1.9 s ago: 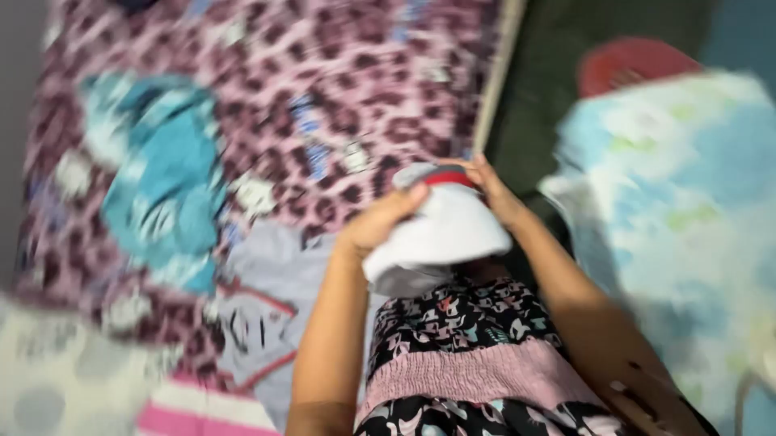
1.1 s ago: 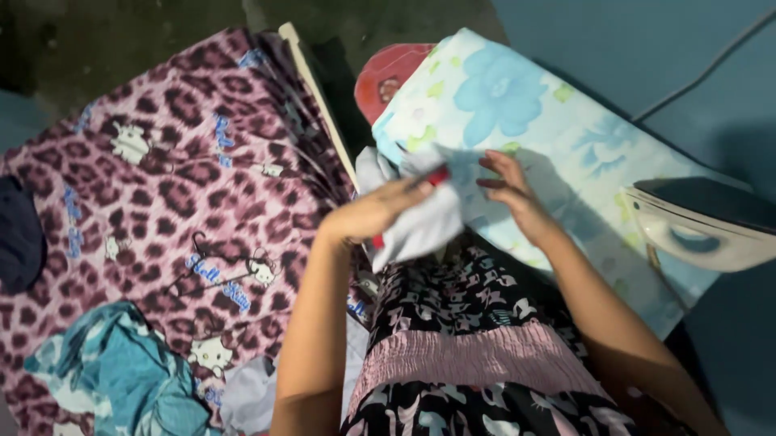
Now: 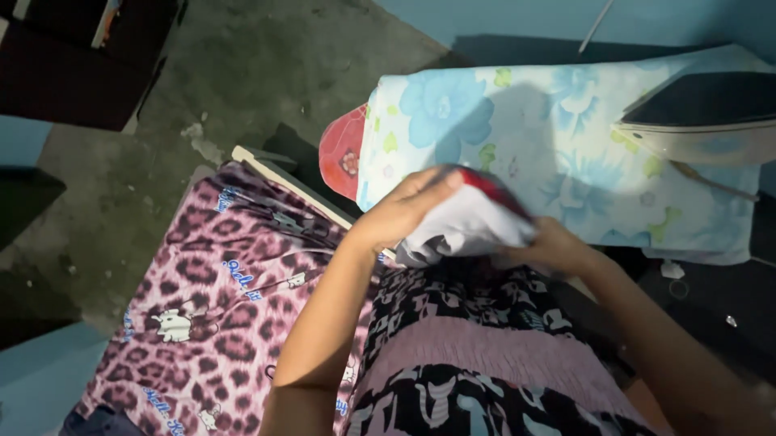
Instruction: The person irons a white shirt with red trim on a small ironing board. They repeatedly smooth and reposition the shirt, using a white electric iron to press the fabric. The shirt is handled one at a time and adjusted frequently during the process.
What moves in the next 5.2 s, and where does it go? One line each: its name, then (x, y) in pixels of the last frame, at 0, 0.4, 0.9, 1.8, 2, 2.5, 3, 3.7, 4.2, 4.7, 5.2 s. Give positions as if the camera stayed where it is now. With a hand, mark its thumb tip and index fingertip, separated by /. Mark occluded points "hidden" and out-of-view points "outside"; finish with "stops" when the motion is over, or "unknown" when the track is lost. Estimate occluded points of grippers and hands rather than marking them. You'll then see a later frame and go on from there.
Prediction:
white shirt with red trim: (467, 220) (471, 208) (503, 262) (511, 168) (518, 180) (501, 182) (491, 181) (481, 183) (457, 184) (456, 185) (466, 172)
white electric iron: (701, 119) (701, 119) (701, 119) (701, 119) (701, 119) (701, 119) (701, 119) (688, 112) (528, 177) (443, 130) (545, 161)
left hand: (456, 179)/(472, 177) (388, 149)/(411, 148) (441, 260)/(452, 253) (424, 193)/(420, 200) (415, 205)/(419, 206) (408, 129)/(402, 140) (413, 120)/(405, 130) (386, 191)/(383, 189) (363, 188)/(366, 194) (357, 192)/(359, 195) (352, 188)/(359, 196)
right hand: (502, 261)/(498, 233) (554, 231)/(549, 224) (614, 261)/(616, 252) (609, 208)/(613, 205) (630, 245)/(631, 244) (636, 230)/(643, 228) (577, 189)/(593, 195) (707, 156)/(732, 140) (523, 188)/(547, 167) (427, 133)/(450, 112) (549, 163)/(574, 145)

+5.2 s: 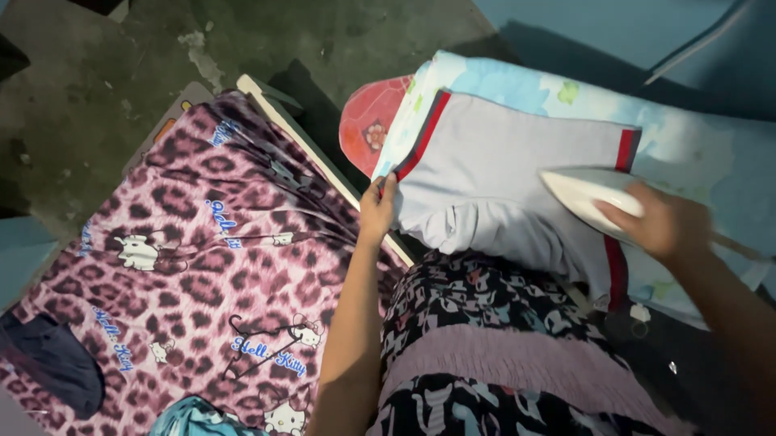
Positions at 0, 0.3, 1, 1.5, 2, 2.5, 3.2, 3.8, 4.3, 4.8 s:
white shirt with red trim: (509, 188) (501, 210) (526, 198) (548, 215) (577, 232) (554, 254) (528, 184) (528, 197) (514, 207) (505, 202)
white electric iron: (606, 203) (501, 171) (725, 229) (742, 222) (742, 222) (742, 222) (736, 200) (644, 161) (500, 144) (483, 146)
left hand: (389, 176)/(392, 184) (368, 173)/(386, 181) (460, 169)/(421, 137) (572, 156)/(591, 122) (567, 169)/(560, 158) (448, 171)/(450, 178) (443, 107)/(434, 119) (426, 209)/(404, 197) (401, 216)/(393, 207) (395, 211)/(397, 209)
right hand: (601, 204)/(630, 191) (479, 187)/(500, 165) (736, 219)/(762, 229) (601, 307)/(613, 309) (664, 294)/(673, 289) (678, 238)/(679, 232) (745, 206)/(764, 192) (650, 148)/(680, 164) (485, 155)/(523, 147) (468, 166)/(498, 146)

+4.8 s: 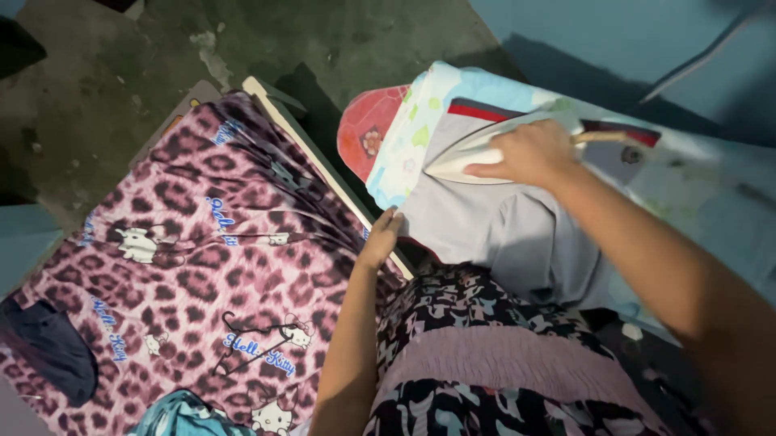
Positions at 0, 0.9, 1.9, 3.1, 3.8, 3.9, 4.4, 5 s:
white shirt with red trim: (509, 212) (514, 196) (537, 245) (531, 244) (547, 193) (543, 189) (544, 187) (513, 192)
white electric iron: (491, 155) (709, 217) (763, 224) (763, 224) (763, 224) (763, 224) (760, 189) (649, 211)
left hand: (400, 216)/(402, 214) (426, 163)/(409, 161) (532, 222)/(533, 184) (502, 204)/(493, 186) (521, 76)/(509, 66) (516, 93)/(497, 89) (496, 132)/(485, 130) (450, 152)/(437, 146)
right hand: (475, 174)/(505, 156) (724, 196)/(748, 219) (538, 209)/(537, 189) (610, 275)/(604, 258) (663, 230)/(667, 228) (641, 217)/(649, 204) (759, 210)/outside (641, 207)/(673, 210)

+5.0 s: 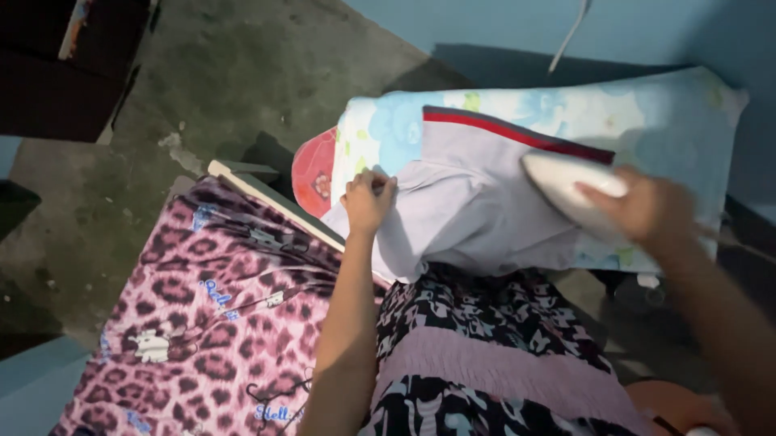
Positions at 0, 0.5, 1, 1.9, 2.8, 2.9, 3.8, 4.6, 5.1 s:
white shirt with red trim: (467, 200) (469, 207) (476, 202) (455, 193) (397, 200) (398, 198) (343, 374) (502, 301) (487, 203)
white electric iron: (584, 194) (464, 144) (602, 196) (660, 186) stops
left hand: (396, 180)/(383, 178) (399, 179)/(390, 184) (401, 179)/(391, 184) (443, 109)/(450, 127) (198, 154)/(220, 156) (205, 160)/(221, 160) (189, 357)/(184, 342) (372, 268)/(379, 265) (375, 141)/(378, 153)
right hand: (585, 185)/(620, 176) (447, 140)/(478, 124) (602, 190)/(637, 191) (438, 234)/(451, 206) (501, 193)/(507, 166) (519, 184)/(522, 159) (553, 327)/(529, 309) (661, 292)/(662, 304) (621, 114)/(631, 102)

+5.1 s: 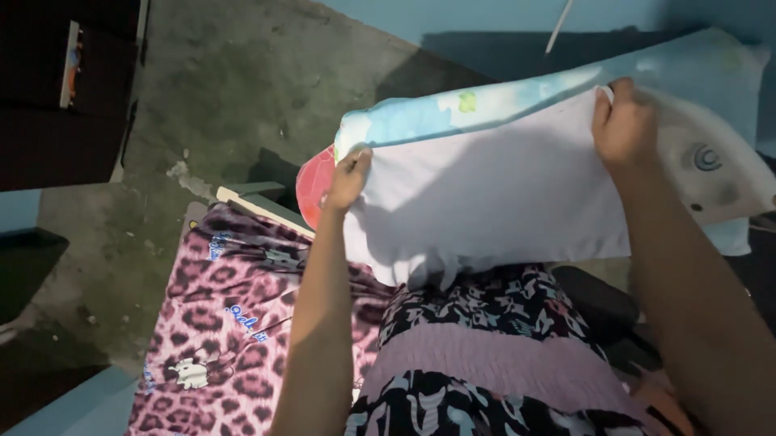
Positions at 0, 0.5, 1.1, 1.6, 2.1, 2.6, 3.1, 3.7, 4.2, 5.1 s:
white shirt with red trim: (485, 200) (492, 196) (488, 195) (460, 209) (456, 203) (465, 192) (445, 192) (427, 180) (427, 183) (465, 199)
white electric iron: (701, 160) (701, 160) (680, 156) (508, 165) (541, 165) (393, 201) (547, 175) (487, 212) (548, 134) (375, 191)
left hand: (368, 153)/(372, 164) (373, 156)/(376, 165) (379, 160)/(374, 169) (369, 163)/(362, 170) (339, 194)/(333, 193) (323, 176)/(321, 184) (318, 170)/(315, 178) (297, 163)/(294, 167) (301, 167)/(300, 171) (317, 176)/(319, 173)
right hand: (604, 95)/(612, 82) (598, 172)/(608, 146) (683, 130)/(712, 147) (489, 179)/(520, 160) (536, 168)/(569, 149) (369, 220)/(400, 200) (541, 191)/(572, 169) (468, 223)/(502, 208) (537, 122)/(575, 120) (344, 228)/(369, 202)

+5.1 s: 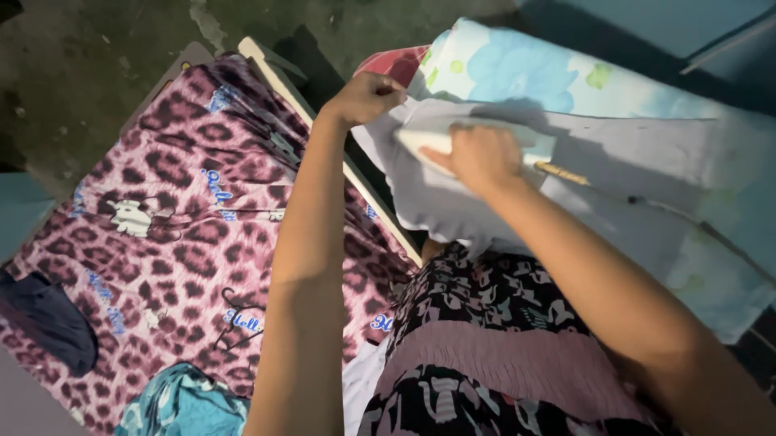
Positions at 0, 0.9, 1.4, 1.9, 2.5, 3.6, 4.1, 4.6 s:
white shirt with red trim: (546, 194) (527, 189) (535, 205) (566, 206) (524, 229) (575, 167) (582, 170) (562, 158)
white electric iron: (473, 145) (725, 237) outside outside outside outside (765, 230) outside
left hand: (401, 97)/(401, 94) (380, 108)/(385, 114) (369, 114)/(381, 114) (618, 144)/(625, 116) (487, 207)/(487, 201) (481, 71)/(468, 48) (505, 246)/(521, 239) (443, 145)/(405, 130)
right hand: (419, 170)/(453, 154) (742, 215)/(760, 235) (740, 236)/(768, 237) (628, 251)/(655, 258) (582, 293)/(583, 279) (633, 154)/(659, 131) outside outside

